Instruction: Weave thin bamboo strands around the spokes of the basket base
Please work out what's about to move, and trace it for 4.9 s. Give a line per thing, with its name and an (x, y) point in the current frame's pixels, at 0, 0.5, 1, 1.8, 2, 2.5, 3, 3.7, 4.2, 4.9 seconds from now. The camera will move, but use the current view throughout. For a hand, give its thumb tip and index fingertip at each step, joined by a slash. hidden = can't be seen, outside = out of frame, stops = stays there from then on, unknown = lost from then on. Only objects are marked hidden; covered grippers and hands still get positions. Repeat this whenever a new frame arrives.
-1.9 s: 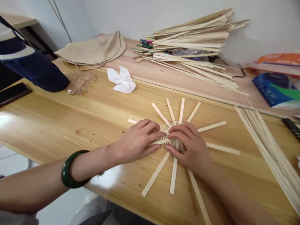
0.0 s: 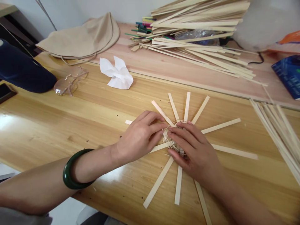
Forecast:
left hand: (163, 131)/(170, 127) (164, 134)/(172, 134) (157, 140)/(152, 141) (153, 140)/(151, 146) (157, 142)/(154, 150) (166, 147)/(158, 152) (169, 145)/(165, 149) (169, 144)/(165, 147) (166, 127)/(164, 130) (172, 126)/(171, 127)
right hand: (170, 148)/(168, 135) (170, 147)/(168, 135) (170, 148)/(166, 136) (170, 148)/(165, 134) (170, 148)/(164, 136) (171, 148)/(166, 141) (171, 149)/(168, 143) (173, 145)/(172, 146) (174, 143)/(174, 147) (178, 143)/(176, 148)

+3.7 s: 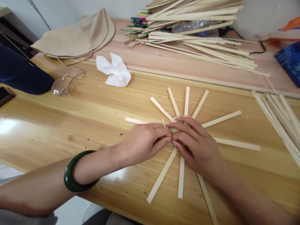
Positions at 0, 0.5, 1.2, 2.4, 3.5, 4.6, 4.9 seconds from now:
left hand: (169, 139)/(166, 142) (166, 122)/(164, 125) (172, 121)/(171, 122) (168, 129)/(176, 123) (173, 140)/(172, 125) stops
right hand: (174, 140)/(173, 142) (175, 138)/(175, 142) (178, 138)/(177, 143) (176, 139)/(169, 127) (200, 137)/(192, 128) (183, 149)/(177, 150) (174, 144)/(173, 140)

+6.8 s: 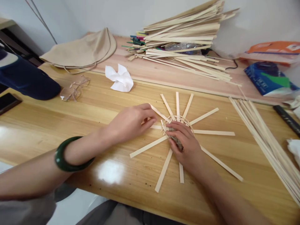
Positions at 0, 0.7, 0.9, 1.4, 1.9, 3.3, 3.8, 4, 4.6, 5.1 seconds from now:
spoked bamboo basket base: (179, 131) (179, 138) (178, 138) (162, 137) (166, 129) (178, 128) (182, 126) (182, 125) (170, 130) (169, 131)
left hand: (156, 120)/(155, 123) (165, 148)/(173, 143) (173, 136)/(167, 139) (182, 137)/(176, 139) (170, 134)/(183, 115) (163, 122)/(166, 119) (164, 108)/(167, 103) (166, 139)/(172, 133) (152, 143)/(158, 143) (165, 160)/(174, 139)
right hand: (172, 138)/(166, 135) (170, 138)/(166, 137) (171, 138)/(166, 135) (172, 138)/(168, 134) (171, 139)/(166, 136) (196, 125)/(191, 123) (194, 127)/(194, 127) (194, 129)/(194, 130) (187, 113)/(184, 114) (176, 117)/(176, 120)

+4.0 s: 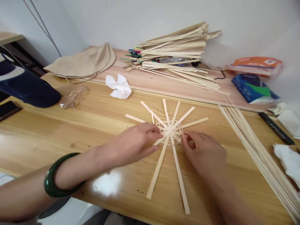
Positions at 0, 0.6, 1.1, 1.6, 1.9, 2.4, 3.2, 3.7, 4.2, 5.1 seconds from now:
spoked bamboo basket base: (170, 131) (159, 136) (159, 136) (158, 136) (158, 137) (158, 137) (159, 134) (159, 134) (160, 137) (157, 137)
left hand: (157, 145)/(163, 138) (144, 148)/(150, 149) (156, 166)/(165, 144) (151, 148)/(154, 139) (149, 153)/(148, 130) (150, 150)/(153, 131) (144, 137)/(147, 117) (132, 122)/(140, 118) (134, 124)/(141, 121) (144, 139)/(150, 134)
right hand: (184, 135)/(185, 136) (177, 120)/(175, 121) (168, 123)/(169, 126) (165, 125)/(164, 128) (166, 125)/(165, 128) (165, 126)/(163, 129) (180, 115)/(177, 118) (183, 114)/(179, 114) (181, 120)/(182, 127) (170, 130)/(171, 131)

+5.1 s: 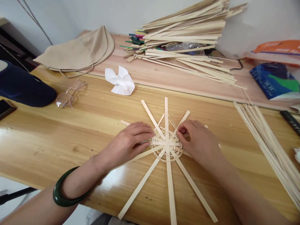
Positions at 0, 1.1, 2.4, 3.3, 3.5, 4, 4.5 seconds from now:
left hand: (152, 144)/(157, 138) (153, 145)/(158, 139) (144, 136)/(151, 132) (162, 131)/(165, 129) (161, 131)/(164, 130) (163, 130)/(165, 130) (161, 130)/(163, 133)
right hand: (180, 132)/(180, 133) (172, 130)/(170, 132) (172, 130)/(170, 133) (173, 130)/(170, 133) (174, 129)/(170, 123) (171, 129)/(170, 131) (174, 126)/(170, 127)

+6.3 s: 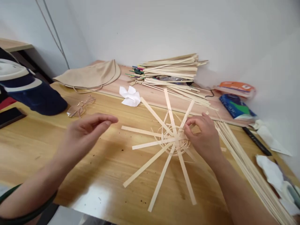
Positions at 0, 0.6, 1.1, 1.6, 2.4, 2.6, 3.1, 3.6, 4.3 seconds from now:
spoked bamboo basket base: (176, 139) (173, 144) (159, 123) (162, 125) (164, 130) (163, 128) (159, 123) (150, 112) (164, 130)
left hand: (116, 125)/(121, 122) (134, 166)/(166, 152) (145, 132)/(157, 129) unknown
right hand: (187, 125)/(187, 129) (187, 126)/(187, 130) (191, 138)/(188, 140) (178, 141)/(166, 142) (170, 139)/(163, 139) (173, 137)/(163, 138) (175, 135)/(167, 141) (191, 128)/(189, 133) unknown

